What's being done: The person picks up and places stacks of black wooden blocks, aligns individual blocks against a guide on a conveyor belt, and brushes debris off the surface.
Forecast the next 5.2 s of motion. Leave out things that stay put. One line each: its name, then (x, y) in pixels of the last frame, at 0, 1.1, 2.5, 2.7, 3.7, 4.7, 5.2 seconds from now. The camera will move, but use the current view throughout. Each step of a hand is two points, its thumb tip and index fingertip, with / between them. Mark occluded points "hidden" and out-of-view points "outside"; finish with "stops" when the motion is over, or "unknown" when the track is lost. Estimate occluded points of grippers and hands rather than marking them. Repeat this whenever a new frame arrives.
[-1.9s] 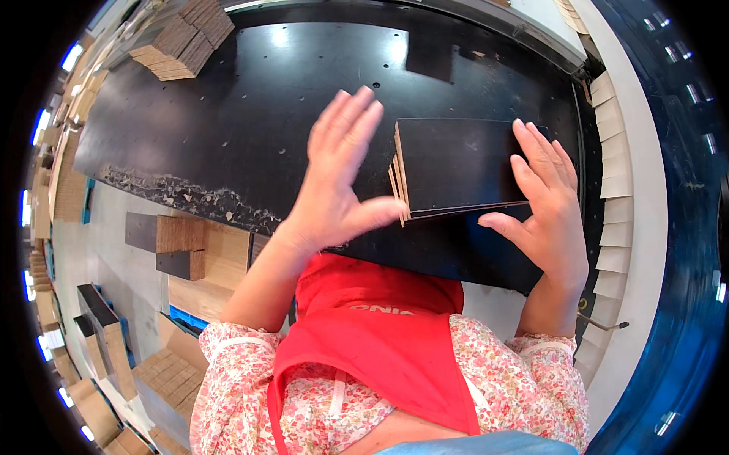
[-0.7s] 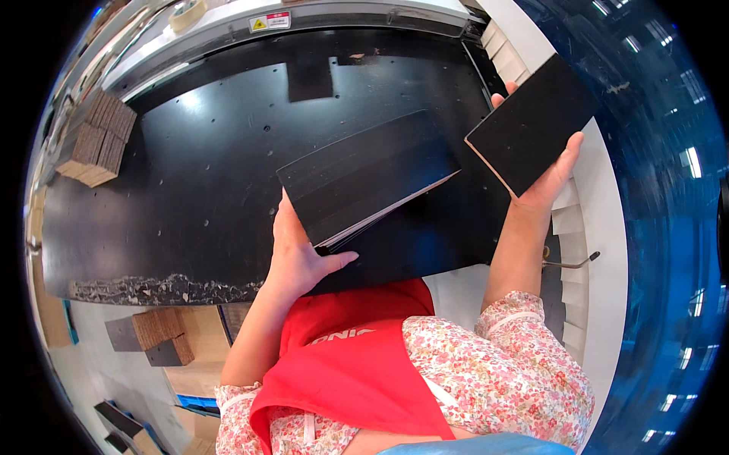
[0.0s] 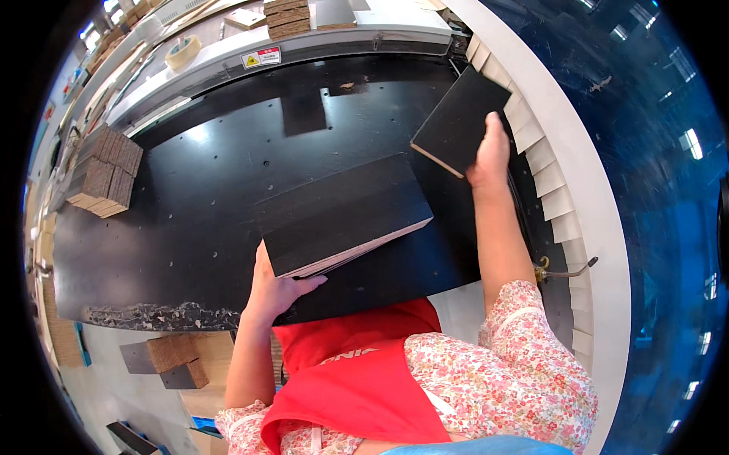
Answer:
black wooden board: (460, 121) (406, 125) hidden hidden hidden (406, 137) (404, 138)
left hand: (316, 284)/(304, 244) (262, 229)/(240, 205) (283, 157)/(275, 152) (283, 158)/(275, 152) (284, 158)/(275, 151) (273, 169)/(261, 156) (272, 169)/(261, 156)
right hand: (494, 112)/(472, 102) (432, 135)/(426, 124) (426, 127)/(428, 113) (425, 128)/(428, 114) (426, 133)/(429, 116) (411, 161)/(418, 142) (407, 160)/(416, 141)

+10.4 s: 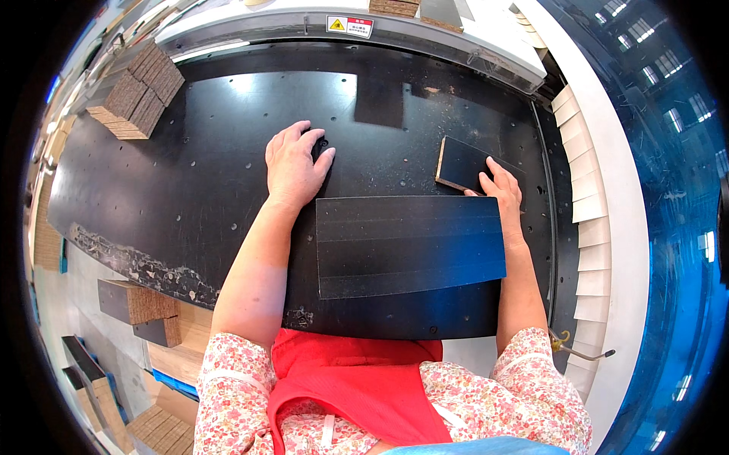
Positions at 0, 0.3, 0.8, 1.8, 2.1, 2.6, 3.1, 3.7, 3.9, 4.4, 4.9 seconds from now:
black wooden board: (473, 167) (473, 167) (473, 167) (478, 133) (480, 133) (474, 139) (469, 135) (502, 96) (512, 94) (521, 94) (524, 96)
black board with two holes: hidden hidden hidden (422, 63) (404, 66) (370, 96) (367, 97) (383, 99) (386, 97) stops
right hand: (469, 191)/(481, 174) (469, 191)/(482, 174) (469, 191)/(482, 174) (455, 159)/(468, 147) (455, 158)/(469, 146) (458, 159)/(464, 148) (462, 155)/(463, 151) (490, 117)/(498, 118) (499, 111)/(509, 114) (507, 103)/(528, 110) (505, 102)/(516, 108)

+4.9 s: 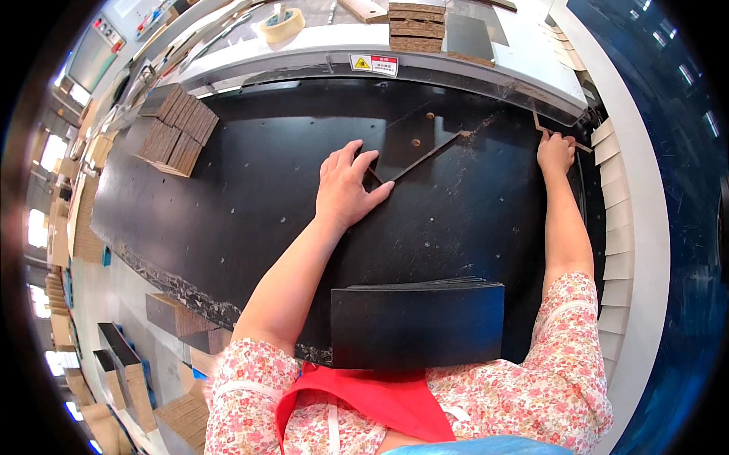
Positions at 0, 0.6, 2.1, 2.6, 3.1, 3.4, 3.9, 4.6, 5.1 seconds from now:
black board with two holes: (417, 143) hidden (415, 162) (552, 163) (579, 158) (577, 146) (578, 145) (607, 156) (598, 163)
right hand: (543, 130)/(555, 135) (541, 129)/(550, 133) (415, 181)/(413, 129) (537, 182)/(570, 146) (577, 171)/(584, 165) (576, 165)/(585, 160) (577, 167)/(587, 165) (592, 161)/(599, 176) (588, 170)/(594, 175)

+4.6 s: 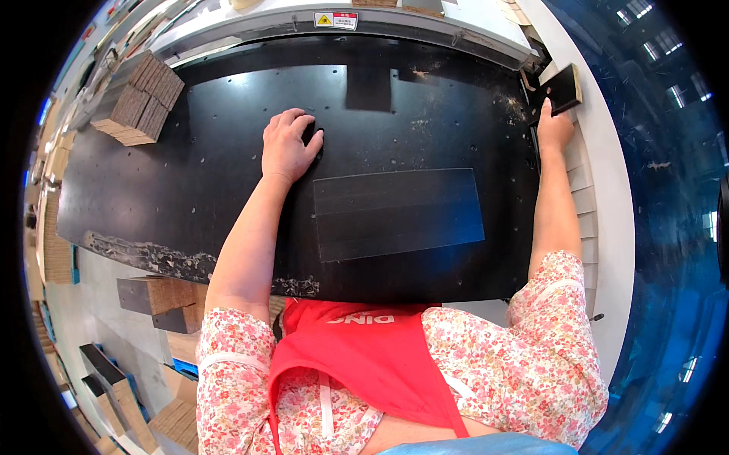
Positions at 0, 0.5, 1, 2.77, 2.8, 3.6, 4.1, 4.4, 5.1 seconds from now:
black board with two holes: (555, 94) (547, 100) (532, 103) (122, 323) (127, 338) (138, 333) (191, 234) (184, 237) (185, 237)
left hand: (317, 132)/(311, 118) (318, 131)/(310, 118) (318, 131)/(311, 118) (137, 349)/(132, 343) (141, 359)/(138, 354) (153, 353)/(156, 346) (167, 255)/(165, 248) (180, 239)/(162, 223) (347, 267)/(318, 166)
right hand: (541, 98)/(549, 113) (538, 105)/(545, 111) (530, 105)/(537, 113) (485, 71)/(473, 47) (485, 75)/(474, 52) (508, 124)/(506, 110) (506, 145)/(504, 137) (507, 178)/(509, 156) (480, 242)/(516, 146)

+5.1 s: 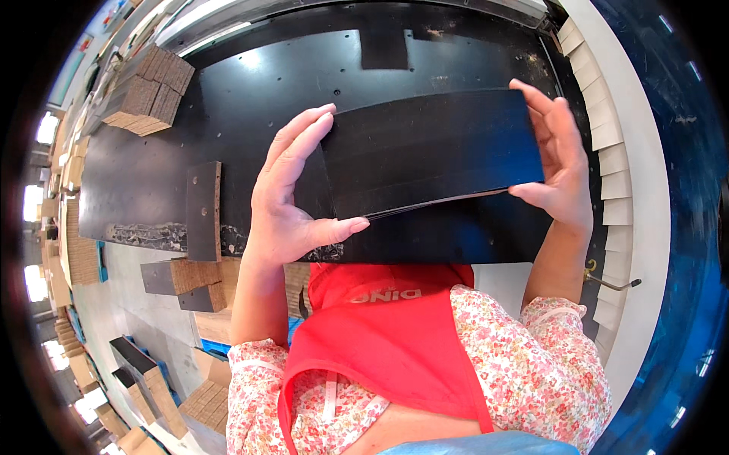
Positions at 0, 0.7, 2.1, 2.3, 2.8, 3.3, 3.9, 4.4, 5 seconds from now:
black wooden board: (433, 150) (534, 54) (519, 118) (521, 112) (453, 90) (508, 48) (488, 53) (562, 76) (550, 83)
left hand: (367, 221)/(330, 115) (342, 135)/(300, 67) (286, 144)/(276, 133) stops
right hand: (510, 190)/(540, 86) (570, 90)/(558, 75) (508, 126)/(510, 117) (511, 97)/(515, 86) (446, 82)/(442, 62) (502, 28)/(509, 23) (484, 33)/(490, 32) (565, 63)/(575, 59) (551, 68)/(557, 59)

